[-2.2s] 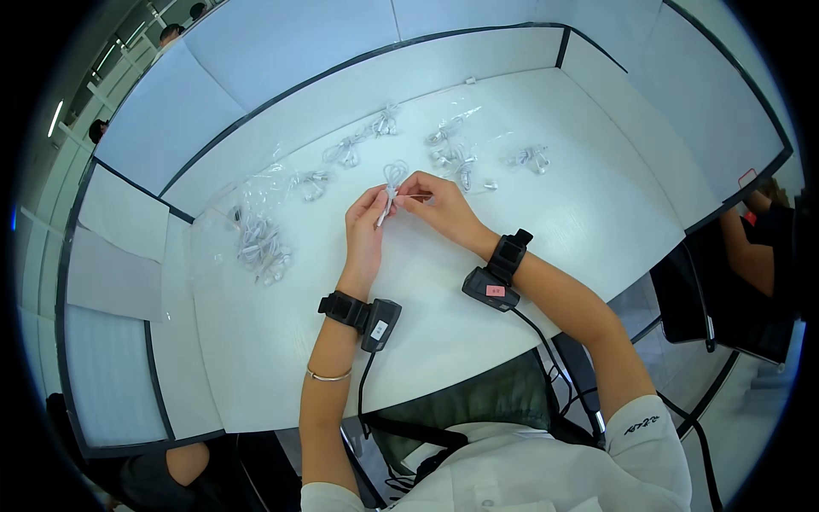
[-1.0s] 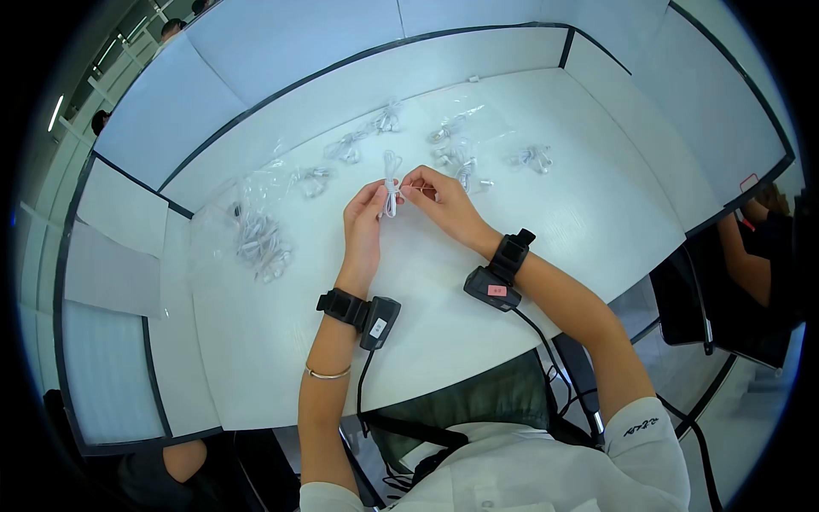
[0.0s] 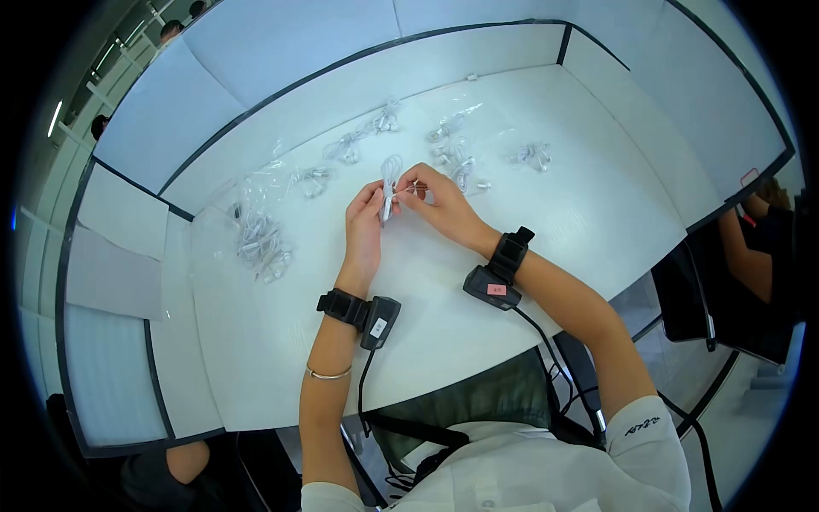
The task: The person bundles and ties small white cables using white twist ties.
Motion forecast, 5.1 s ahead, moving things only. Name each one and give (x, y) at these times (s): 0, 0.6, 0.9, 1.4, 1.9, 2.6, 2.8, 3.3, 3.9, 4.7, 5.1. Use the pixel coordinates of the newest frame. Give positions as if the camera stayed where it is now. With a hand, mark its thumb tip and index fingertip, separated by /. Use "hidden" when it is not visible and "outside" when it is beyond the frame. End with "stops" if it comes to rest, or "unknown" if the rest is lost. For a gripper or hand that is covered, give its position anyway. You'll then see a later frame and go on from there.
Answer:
white earphone cable: (388, 187) (388, 185) (382, 183) (397, 195) (382, 181) (393, 202) (399, 211) (404, 213) (405, 208) (413, 205) (415, 204)
bundled white cables: (442, 129) (442, 129) (442, 129) (459, 128) (507, 119) (546, 150) (545, 152) (485, 172) (486, 168) (386, 133) (341, 165)
coiled white cable: (456, 160) (456, 160) (456, 160) (456, 160) (456, 160) (456, 160) (456, 160) (480, 167) hidden hidden hidden
coiled white cable: (344, 148) (344, 148) (344, 148) (344, 148) (344, 148) (344, 148) (344, 148) (344, 148) (344, 148) (380, 127) hidden
coiled white cable: (311, 180) (311, 180) (311, 180) (311, 180) (311, 180) (311, 180) (311, 180) (311, 180) (311, 180) (311, 180) (337, 146)
left hand: (378, 188)/(390, 180) (390, 188)/(393, 187) (384, 188)/(387, 187) (390, 198)/(402, 194) (372, 182)/(387, 185) (387, 203)/(403, 206) (391, 212)/(406, 212) (398, 212)/(411, 215) (398, 212)/(412, 212) (408, 205)/(418, 210) (405, 211)/(421, 207)
right hand: (403, 196)/(404, 191) (401, 199)/(403, 192) (406, 193)/(401, 179) (475, 129)/(457, 115) (506, 121)/(508, 116) (548, 162)/(544, 145) (552, 163)/(546, 145) (501, 186)/(487, 166) (486, 176)/(486, 163) (394, 136)/(384, 123) (349, 164)/(348, 148)

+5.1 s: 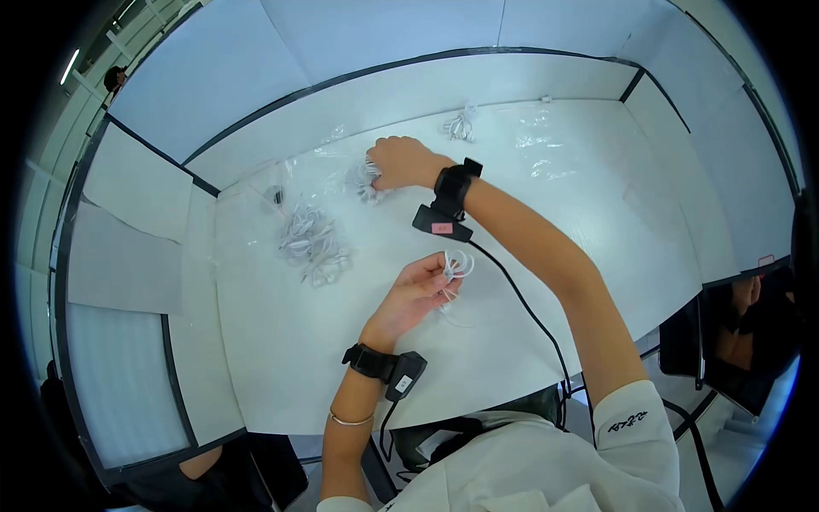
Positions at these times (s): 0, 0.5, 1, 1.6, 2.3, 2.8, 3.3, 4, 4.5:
white earphone cable: (453, 269) (455, 271) (452, 267) (444, 260) (438, 255) (436, 252) (432, 251) (430, 249) (428, 246)
bundled white cables: (369, 177) (468, 111) (440, 113) (476, 109) (505, 122) (717, 211) (741, 277) (740, 277) (726, 289)
left hand: (442, 281)/(459, 268) (452, 278)/(456, 278) (449, 273)/(454, 272) (440, 265)/(452, 265) (433, 259)/(445, 258) (431, 259)/(441, 252) (428, 257)/(438, 252) (425, 256)/(434, 249) (424, 252)/(428, 250)
right hand: (378, 181)/(378, 159) (474, 124)/(470, 99) (449, 129)/(436, 106) (487, 127)/(482, 107) (516, 139)/(509, 105) (710, 216)/(723, 196) (737, 281)/(749, 271) (738, 278)/(740, 270) (736, 287)/(737, 277)

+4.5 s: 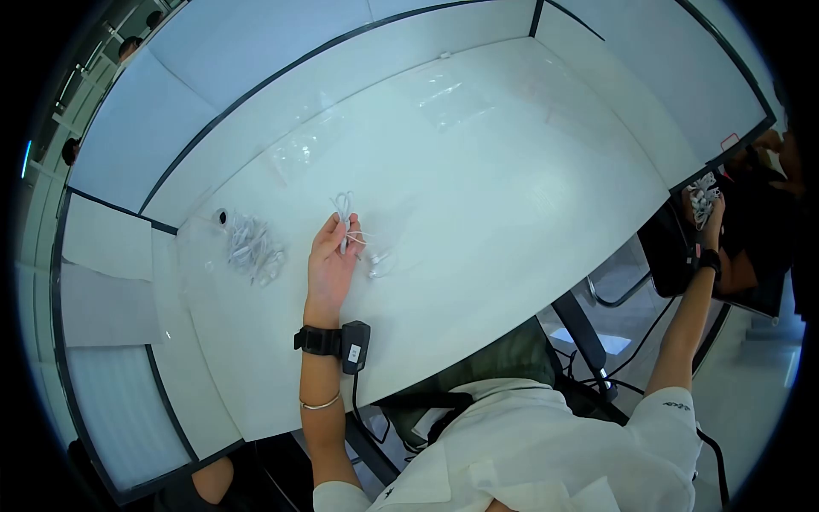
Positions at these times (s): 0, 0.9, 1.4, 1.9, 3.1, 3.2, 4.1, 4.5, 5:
left hand: (341, 224)/(347, 222) (337, 222)/(339, 228) (349, 222)/(350, 228) (345, 220)/(349, 225) (332, 216)/(344, 212) (331, 217)/(345, 212) (333, 214)/(353, 208) stops
right hand: (712, 194)/(711, 184) (718, 172)/(711, 166) (637, 110)/(629, 93) (353, 220)/(355, 218) (360, 221)/(363, 230) (361, 222)/(365, 229) (359, 219)/(367, 223) stops

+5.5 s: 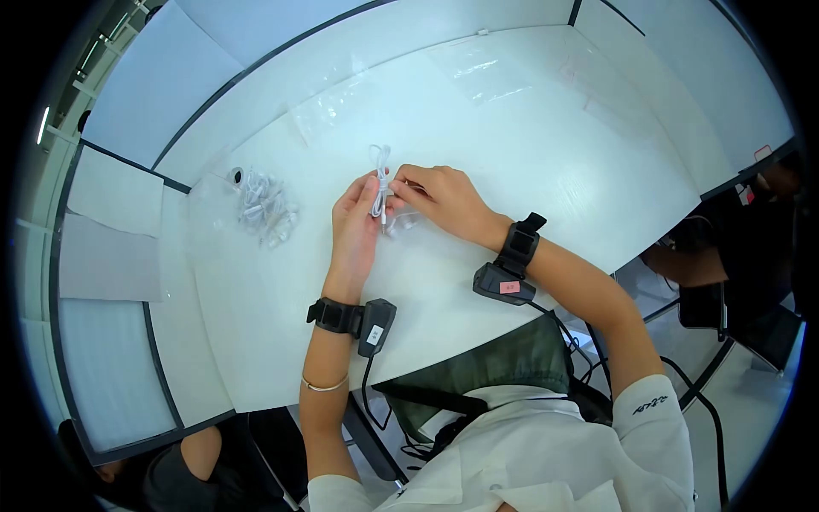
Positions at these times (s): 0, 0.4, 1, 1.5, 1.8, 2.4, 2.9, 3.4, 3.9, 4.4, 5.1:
left hand: (369, 177)/(388, 175) (369, 181)/(385, 185) (370, 180)/(384, 174) (370, 179)/(383, 176) (368, 178)/(390, 178) (370, 181)/(390, 173) (371, 181)/(383, 176) (372, 180)/(389, 176) (370, 181)/(380, 170) (382, 186)/(383, 174) (390, 188)/(388, 176)

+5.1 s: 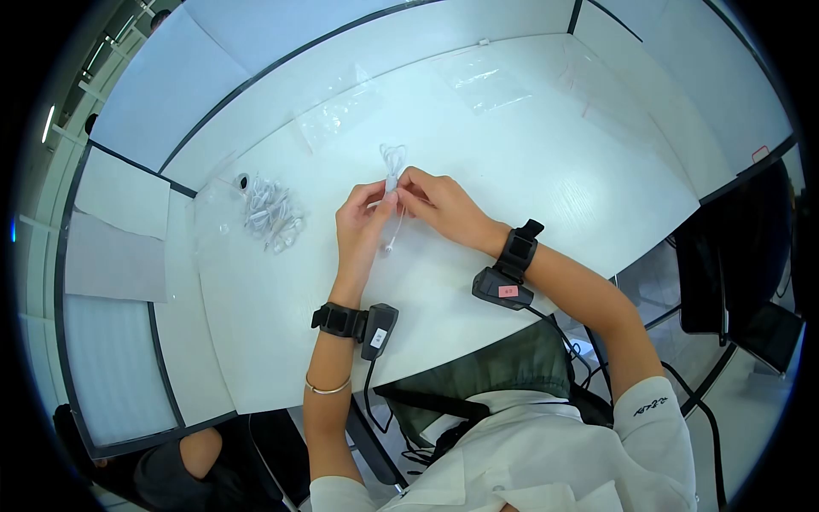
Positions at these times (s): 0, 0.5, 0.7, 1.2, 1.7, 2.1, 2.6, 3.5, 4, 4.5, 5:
white earphone cable: (390, 180) (387, 181) (388, 181) (380, 180) (381, 180) (380, 180) (384, 182) (389, 180) (387, 183) (389, 185) (374, 185)
left hand: (394, 195)/(392, 183) (382, 191)/(391, 185) (382, 189)/(392, 183) (376, 186)/(389, 183) (375, 188)/(392, 185) (373, 189)/(382, 178) (374, 191)/(387, 178) (386, 192)/(388, 182) (376, 186)/(394, 182) (379, 192)/(392, 187) (378, 193)/(368, 188)

